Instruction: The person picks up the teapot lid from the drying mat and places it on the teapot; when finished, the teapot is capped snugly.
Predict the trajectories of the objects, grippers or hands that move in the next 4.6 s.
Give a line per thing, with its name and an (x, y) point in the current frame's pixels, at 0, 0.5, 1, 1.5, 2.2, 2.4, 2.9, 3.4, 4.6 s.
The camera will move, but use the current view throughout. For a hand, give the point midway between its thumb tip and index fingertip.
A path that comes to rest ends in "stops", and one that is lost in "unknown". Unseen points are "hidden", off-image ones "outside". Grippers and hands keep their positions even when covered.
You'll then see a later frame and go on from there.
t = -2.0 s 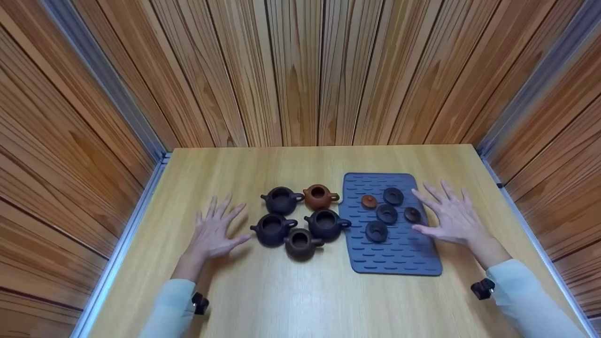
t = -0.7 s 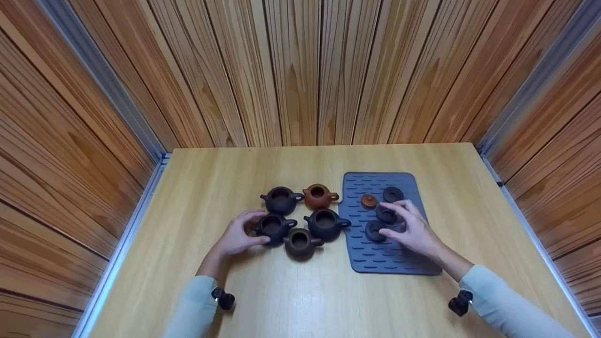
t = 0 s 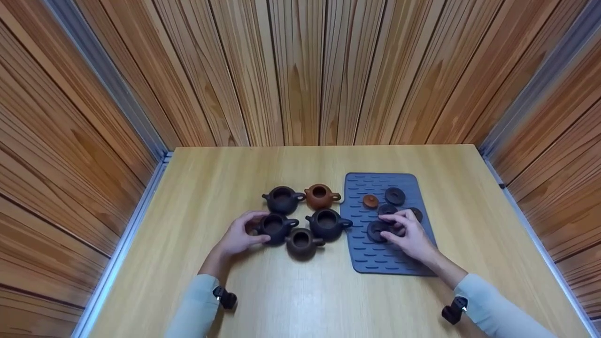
dark round teapot lid: (377, 232) (377, 232) (377, 232) (377, 232) (377, 233) (378, 233) (377, 231) (374, 223) (347, 209)
right hand: (385, 226) (384, 227) (380, 230) (380, 234) (380, 234) (380, 234) (381, 231) (377, 222) (351, 209)

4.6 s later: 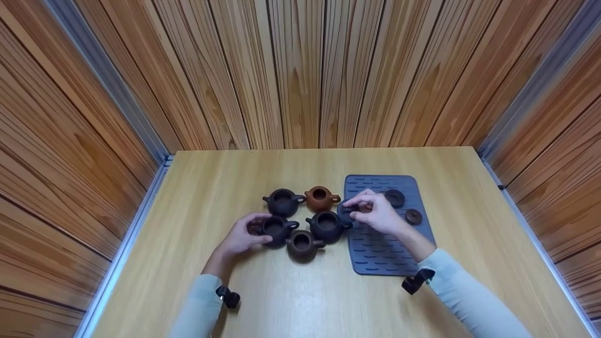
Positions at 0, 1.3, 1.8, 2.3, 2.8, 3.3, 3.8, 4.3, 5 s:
dark round teapot lid: (347, 211) (307, 206) (294, 207) (282, 210) (276, 215) (275, 220) (274, 223) stops
right hand: (351, 211) (312, 205) (297, 207) (286, 209) (279, 214) (280, 218) (280, 221) stops

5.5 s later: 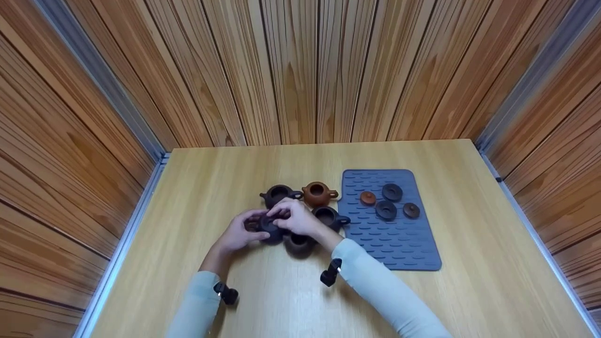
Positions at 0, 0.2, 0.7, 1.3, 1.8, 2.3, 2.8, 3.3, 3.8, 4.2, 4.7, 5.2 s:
left hand: (274, 223) (273, 222) (274, 222) (273, 223) (272, 222) (270, 208) (276, 197) (283, 195) stops
right hand: (275, 220) (275, 219) (275, 218) (283, 212) (295, 210) (308, 204) (326, 199) (346, 195) (367, 193) (384, 196) (386, 203) (381, 211)

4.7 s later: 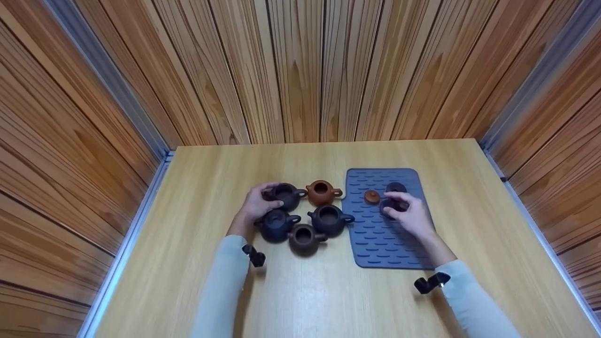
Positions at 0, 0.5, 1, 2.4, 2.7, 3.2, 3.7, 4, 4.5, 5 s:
dark round teapot lid: (389, 208) (385, 212) (385, 212) (376, 197) (367, 190) (345, 183) (322, 181) (311, 181) (294, 182) (285, 184)
right hand: (390, 202) (385, 210) (386, 214) (376, 199) (366, 191) (346, 185) (323, 183) (311, 183) (294, 184) (285, 185)

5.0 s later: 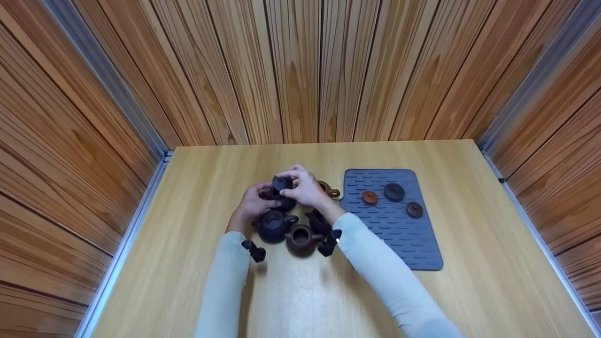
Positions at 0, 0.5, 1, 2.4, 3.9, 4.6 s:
left hand: (282, 194) (281, 194) (282, 195) (282, 195) (282, 194) (296, 182)
right hand: (283, 185) (283, 190) (283, 192) (285, 193) (318, 188) (344, 189)

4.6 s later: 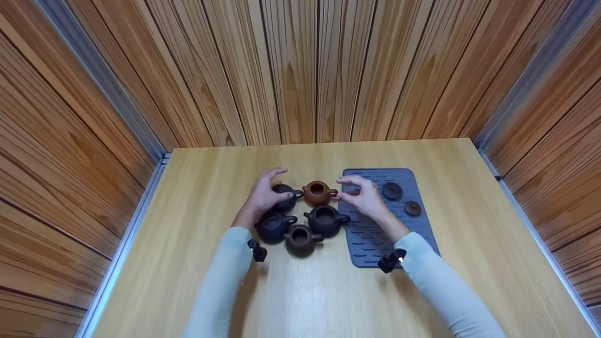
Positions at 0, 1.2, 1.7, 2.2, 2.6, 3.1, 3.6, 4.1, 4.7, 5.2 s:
small orange-brown teapot lid: (368, 196) (368, 196) (368, 196) (367, 195) (364, 198) (363, 199) (364, 199) (362, 195) (347, 185) (329, 182)
left hand: (294, 183) (318, 189) stops
right hand: (342, 189) (371, 195) (370, 197) (370, 196) (367, 197) (365, 199) (366, 200) (364, 196) (349, 187) (332, 184)

